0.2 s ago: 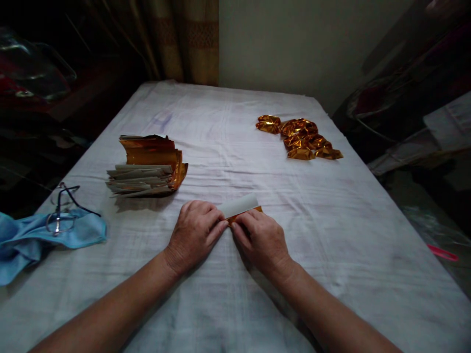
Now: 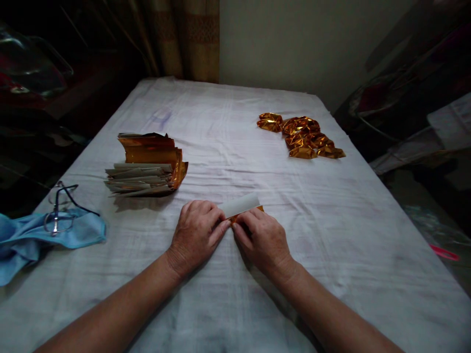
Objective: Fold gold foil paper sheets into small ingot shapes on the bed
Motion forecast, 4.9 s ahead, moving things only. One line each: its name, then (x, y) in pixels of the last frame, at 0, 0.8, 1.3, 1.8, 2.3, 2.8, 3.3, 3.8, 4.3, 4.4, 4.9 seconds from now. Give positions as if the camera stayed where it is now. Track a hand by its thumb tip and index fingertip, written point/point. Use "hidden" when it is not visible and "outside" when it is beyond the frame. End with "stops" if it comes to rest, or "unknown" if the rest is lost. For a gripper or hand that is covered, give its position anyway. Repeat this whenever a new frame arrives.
gold foil paper sheet: (233, 214) (231, 215) (231, 213) (233, 213) (235, 214) (237, 218) (238, 226) (245, 228) (237, 224) stops
left hand: (228, 221)/(221, 224) (225, 220)/(220, 222) (224, 219)/(217, 221) (224, 217)/(220, 218) (222, 215)/(220, 216) (229, 244)/(235, 229) (227, 238)/(225, 230) (230, 225)/(227, 233) (233, 251)/(238, 230) stops
right hand: (235, 223)/(237, 228) (234, 223)/(235, 225) (233, 224)/(236, 225) (236, 231)/(226, 223) (240, 249)/(234, 231) (243, 246)/(234, 228) (256, 242)/(247, 230) (252, 239)/(247, 230) (254, 231)/(250, 229) (253, 228)/(252, 228) (256, 233)/(254, 230)

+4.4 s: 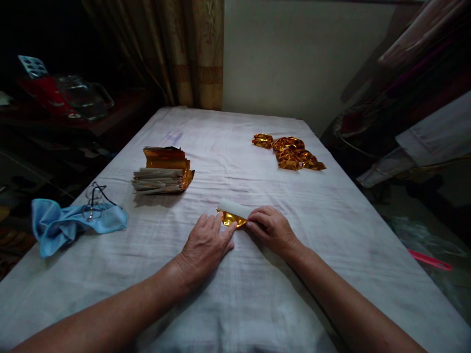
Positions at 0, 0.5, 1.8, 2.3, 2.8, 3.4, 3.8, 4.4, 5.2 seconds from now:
left hand: (230, 244)/(234, 225) (232, 244)/(236, 225) (231, 241)/(241, 225) (230, 242)/(239, 226) (231, 242)/(239, 226) (232, 241)/(239, 227) (231, 241)/(239, 225) (222, 225)/(229, 219) (222, 221)/(220, 218)
right hand: (247, 223)/(246, 224) (249, 227)/(248, 226) (244, 218)/(251, 223) (244, 217)/(250, 221) (252, 216)/(252, 218) (247, 213)/(246, 213) (242, 213)/(245, 213) (241, 231)/(240, 224) (238, 228)/(241, 222)

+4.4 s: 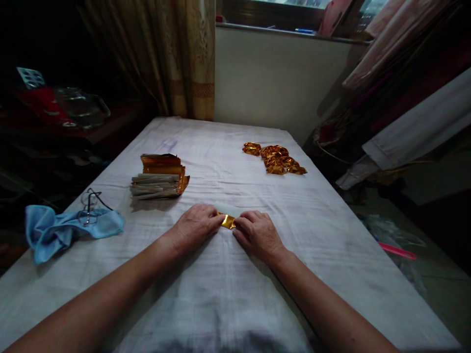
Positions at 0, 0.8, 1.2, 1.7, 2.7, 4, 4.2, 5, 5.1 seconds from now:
left hand: (216, 226)/(223, 220) (217, 221)/(214, 219) (216, 228)/(213, 229) (215, 222)/(212, 220) (215, 225)/(222, 222) (214, 221)/(214, 225) (216, 218)/(214, 223) (219, 223)/(220, 226) (220, 224)/(221, 225)
right hand: (235, 231)/(234, 224) (231, 228)/(234, 222) (236, 224)/(235, 226) (236, 217)/(236, 220) (229, 236)/(232, 212) (235, 229)/(233, 224) (237, 229)/(233, 222) (238, 218)/(235, 216) (241, 213)/(238, 212)

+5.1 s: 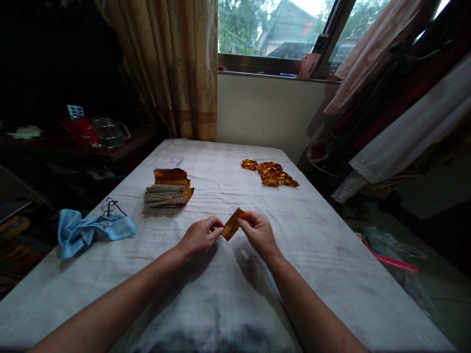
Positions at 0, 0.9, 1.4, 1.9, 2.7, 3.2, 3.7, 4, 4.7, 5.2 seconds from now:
gold foil paper sheet: (233, 225) (225, 227) (219, 227) (227, 223) stops
left hand: (221, 228)/(222, 230) (212, 230)/(217, 223) (211, 231)/(216, 229) (213, 237)/(222, 232) (217, 233)/(222, 230) (216, 238)/(222, 233) (217, 241)/(222, 233) (217, 242)/(222, 233) (217, 240)/(222, 234) (220, 230)/(219, 235)
right hand: (239, 217)/(237, 217) (226, 223)/(223, 224) (221, 225)/(219, 227) (222, 237)/(220, 233) (227, 232)/(228, 237) (228, 232)/(229, 234) (227, 231)/(228, 232) (225, 240)/(221, 230) (242, 241)/(237, 231) (239, 231)/(233, 227)

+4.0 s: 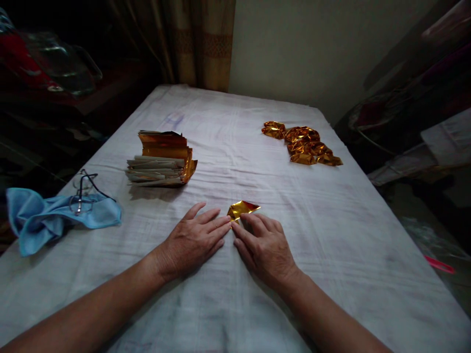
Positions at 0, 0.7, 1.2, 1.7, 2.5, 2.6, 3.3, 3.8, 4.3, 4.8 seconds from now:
left hand: (226, 240)/(232, 227) (226, 238)/(233, 229) (229, 226)/(228, 229) (225, 220)/(229, 222) (237, 230)/(233, 225) (237, 234)/(233, 226) (245, 229)/(238, 219) (248, 229)/(240, 215) (247, 227)/(240, 215) (246, 230)/(238, 218)
right hand: (235, 238)/(231, 223) (260, 241)/(252, 228) (256, 228)/(248, 221) (266, 228)/(255, 225) (257, 234)/(252, 226) (257, 231)/(252, 227) (255, 221)/(251, 222) stops

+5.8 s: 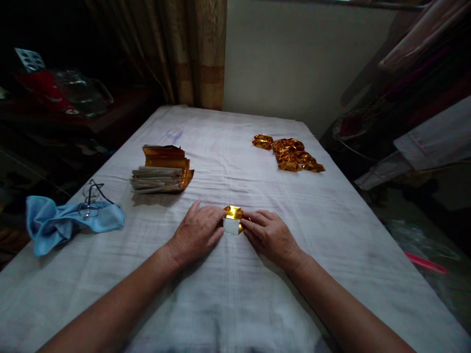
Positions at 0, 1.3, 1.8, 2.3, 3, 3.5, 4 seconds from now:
gold foil paper sheet: (233, 220) (231, 218) (231, 214) (230, 214) (228, 212) (230, 210) (232, 215)
left hand: (222, 229)/(228, 217) (219, 219)/(220, 221) (218, 217)/(221, 218) (221, 216)/(217, 218) (224, 214)/(227, 211) (215, 213)/(221, 211) (233, 240)/(231, 213)
right hand: (244, 229)/(237, 223) (246, 228)/(238, 223) (241, 224)/(239, 222) (242, 216)/(241, 217) (231, 224)/(229, 205) (236, 230)/(240, 208) (231, 231)/(233, 209)

